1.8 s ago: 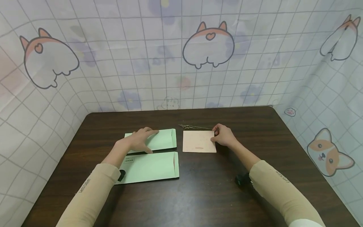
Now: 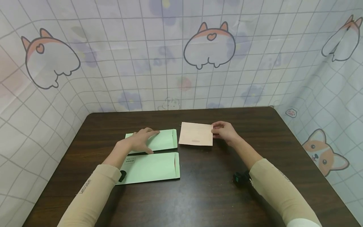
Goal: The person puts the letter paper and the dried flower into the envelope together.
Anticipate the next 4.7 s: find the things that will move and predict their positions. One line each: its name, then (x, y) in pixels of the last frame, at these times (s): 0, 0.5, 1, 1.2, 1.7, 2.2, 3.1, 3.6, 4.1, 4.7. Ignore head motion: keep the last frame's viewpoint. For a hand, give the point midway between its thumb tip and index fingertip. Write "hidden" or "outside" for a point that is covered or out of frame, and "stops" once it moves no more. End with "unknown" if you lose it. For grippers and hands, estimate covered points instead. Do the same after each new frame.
folded peach letter paper: (196, 134) (190, 137) (189, 137) (188, 138) (188, 138) (184, 138) (178, 138) stops
right hand: (209, 128) (203, 130) (201, 130) (201, 130) (200, 130) (197, 129) (191, 130) (188, 131) (184, 132) (182, 131)

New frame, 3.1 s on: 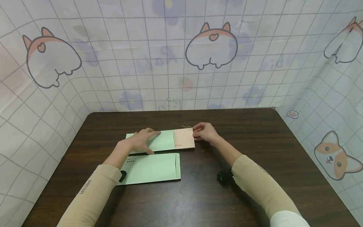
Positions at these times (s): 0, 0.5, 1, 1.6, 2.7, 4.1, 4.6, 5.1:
right hand: (192, 131) (189, 132) (185, 132) (183, 132) (178, 132) (184, 136) (195, 135) (206, 130)

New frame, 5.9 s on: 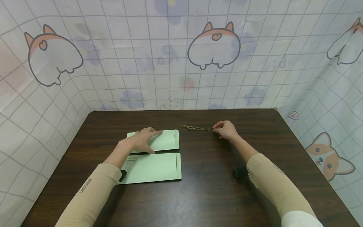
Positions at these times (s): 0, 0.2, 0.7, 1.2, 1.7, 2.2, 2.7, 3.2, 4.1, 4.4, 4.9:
dried flower sprig: (198, 129) (198, 129) (198, 129) (197, 129) (199, 129) (196, 131) (193, 135) (189, 137) (180, 138) stops
right hand: (212, 129) (211, 130) (211, 130) (210, 130) (211, 131) (211, 133) (208, 136) (204, 136) (193, 137) (190, 137) (186, 136)

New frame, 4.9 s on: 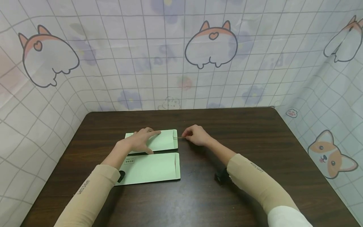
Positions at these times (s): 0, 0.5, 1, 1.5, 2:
right hand: (184, 136) (180, 136) (177, 135) (175, 134) (175, 134)

